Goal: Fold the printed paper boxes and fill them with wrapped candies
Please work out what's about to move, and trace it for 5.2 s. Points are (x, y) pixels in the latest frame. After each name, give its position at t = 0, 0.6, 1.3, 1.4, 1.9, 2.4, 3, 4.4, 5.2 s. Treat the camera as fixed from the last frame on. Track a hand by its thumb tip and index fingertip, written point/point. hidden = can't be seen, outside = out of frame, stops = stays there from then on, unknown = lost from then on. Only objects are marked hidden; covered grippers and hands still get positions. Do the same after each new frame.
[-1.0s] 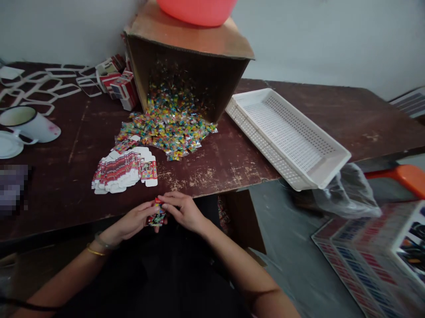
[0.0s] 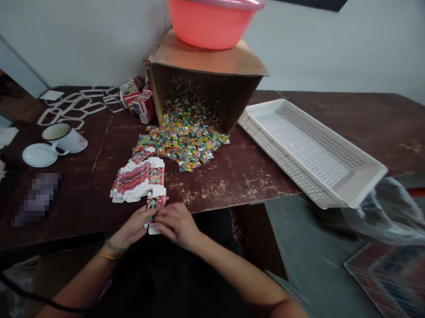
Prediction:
printed paper candy box: (155, 210) (173, 223) (173, 260) (173, 259) (174, 255) (151, 240) (175, 215) (179, 218) hidden
small wrapped candy packet: hidden hidden hidden hidden hidden (187, 188) (180, 201) hidden hidden
left hand: (162, 208)/(165, 205) (181, 218)/(174, 222) (174, 248)/(177, 232) (175, 248)/(177, 232) (175, 256)/(182, 232) (156, 231)/(159, 218) (182, 217)/(182, 206) (180, 221)/(185, 217) (159, 202)/(159, 194)
right hand: (158, 225)/(155, 217) (179, 215)/(177, 214) (174, 250)/(169, 252) (174, 249)/(168, 252) (178, 255)/(169, 249) (192, 196)/(189, 185) (179, 204)/(183, 203) (183, 211)/(179, 208) (166, 197)/(164, 183)

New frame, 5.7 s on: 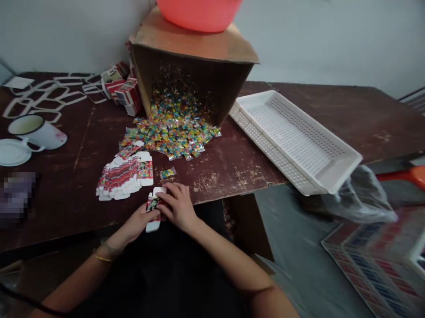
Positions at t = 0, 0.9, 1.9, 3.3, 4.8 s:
printed paper candy box: (154, 208) (171, 245) (160, 263) (165, 234) (172, 233)
small wrapped candy packet: (168, 174) (168, 174) (168, 174) (175, 212) hidden
left hand: (162, 211)/(162, 205) (167, 244)/(170, 235) (158, 258)/(170, 235) (174, 239)/(173, 238) (175, 220)/(184, 224)
right hand: (157, 214)/(154, 205) (174, 235)/(173, 232) (163, 251)/(156, 251) (167, 219)/(168, 208) (182, 222)/(175, 215)

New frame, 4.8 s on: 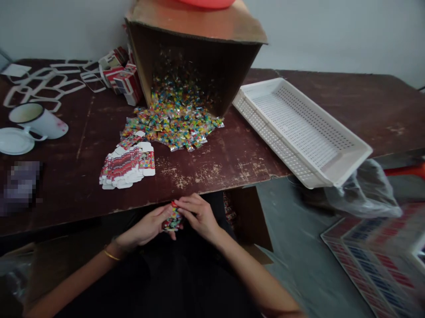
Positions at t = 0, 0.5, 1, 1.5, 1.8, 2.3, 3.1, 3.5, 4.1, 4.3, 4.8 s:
printed paper candy box: (131, 140) (131, 140) (135, 145) (166, 206) (166, 226) (177, 233) (163, 245) (164, 238) (142, 231) (155, 195) (175, 203)
printed paper candy box: (147, 160) (147, 160) (161, 157) (167, 158) stops
fanned stack of flat printed boxes: (124, 166) (140, 164) (141, 171) stops
small wrapped candy packet: hidden hidden hidden hidden hidden hidden hidden hidden (190, 155) (193, 181) (183, 192)
left hand: (176, 207)/(185, 210) (135, 164)/(130, 155) (142, 154)/(140, 155) (170, 207)/(173, 203) (174, 227)/(173, 225) (177, 232)/(178, 222) (162, 246)/(172, 221) (163, 243)/(174, 221) (144, 229)/(143, 225) (156, 204)/(160, 194) (180, 214)/(182, 201)
right hand: (183, 208)/(176, 201) (185, 181)/(182, 173) (160, 167)/(162, 151) (168, 201)/(170, 191) (172, 224)/(176, 221) (184, 221)/(181, 218) (163, 241)/(157, 238) (165, 231)/(161, 231) (187, 173)/(187, 159) (192, 199)/(189, 190) (185, 190)/(183, 191)

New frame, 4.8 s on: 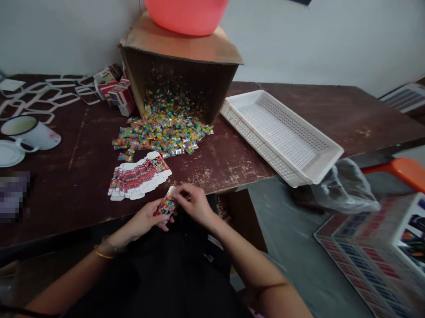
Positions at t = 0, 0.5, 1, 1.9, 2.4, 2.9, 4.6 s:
printed paper candy box: (159, 164) (159, 164) (159, 164) (157, 161) (158, 202) (166, 211) (155, 227)
left hand: (171, 217)/(174, 204) (164, 198)/(174, 202) (166, 199)/(173, 200) (154, 188)/(156, 185) (168, 198)/(166, 193) (174, 207)/(168, 210) (153, 229)/(158, 224)
right hand: (176, 193)/(174, 195) (176, 201)/(170, 196) (171, 197)/(164, 195) (167, 174)/(161, 169) (160, 198)/(158, 191) (170, 202)/(172, 203) (186, 175)/(188, 161)

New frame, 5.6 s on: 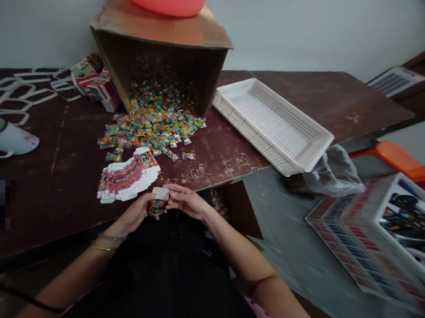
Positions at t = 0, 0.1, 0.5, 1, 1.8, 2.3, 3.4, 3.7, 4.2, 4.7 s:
printed paper candy box: (158, 203) (159, 205) (163, 199) (215, 198) hidden hidden hidden hidden hidden hidden
printed paper candy box: hidden hidden hidden hidden (167, 180) (166, 211) (158, 245) (156, 242) (147, 239) (164, 200)
printed paper candy box: (149, 160) (149, 160) (149, 160) (149, 160) (180, 177) stops
fanned stack of flat printed boxes: (126, 178) (126, 178) (126, 178) (124, 174) (134, 176) stops
small wrapped candy packet: (189, 155) (189, 155) (189, 155) (189, 155) (189, 155) (189, 155) (189, 155) (189, 155) (187, 155) (185, 199)
left hand: (158, 194)/(168, 197) (160, 197)/(168, 196) (162, 196)/(169, 195) (158, 177)/(159, 170) (167, 187)/(171, 182) (175, 214)/(175, 213) (164, 233)/(166, 221) (159, 232)/(165, 214) (145, 241)/(160, 232) (164, 207)/(166, 196)
right hand: (169, 196)/(163, 187) (167, 197)/(161, 190) (165, 192)/(159, 190) (211, 194)/(207, 192) (184, 196)/(179, 192) (168, 208)/(172, 207) (166, 237)/(158, 233) (161, 233)/(155, 230) (187, 168)/(182, 162) (192, 198)/(186, 196)

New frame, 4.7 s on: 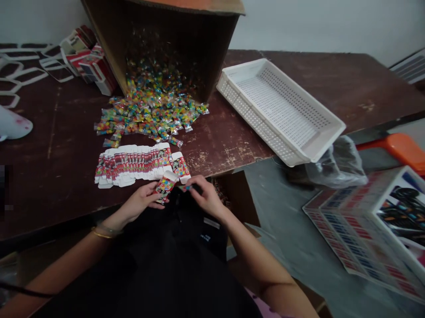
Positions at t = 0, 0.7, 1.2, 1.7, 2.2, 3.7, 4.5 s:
printed paper candy box: (165, 188) (163, 198) (161, 199) (156, 203) (157, 202) hidden hidden
printed paper candy box: (181, 168) (181, 168) (181, 168) (181, 168) (181, 168) (172, 199) (165, 229)
small wrapped candy packet: (186, 187) (169, 184) hidden hidden hidden hidden hidden
left hand: (164, 194)/(166, 184) (167, 202)/(169, 190) (166, 201)/(169, 191) (161, 191)/(168, 193) (164, 198)/(171, 193) (176, 198)/(173, 195) (164, 217)/(167, 205)
right hand: (193, 186)/(187, 184) (173, 188)/(169, 190) (168, 191)/(163, 190) (162, 195)/(156, 192) (165, 197)/(158, 191) (178, 196)/(176, 192) (168, 219)/(165, 223)

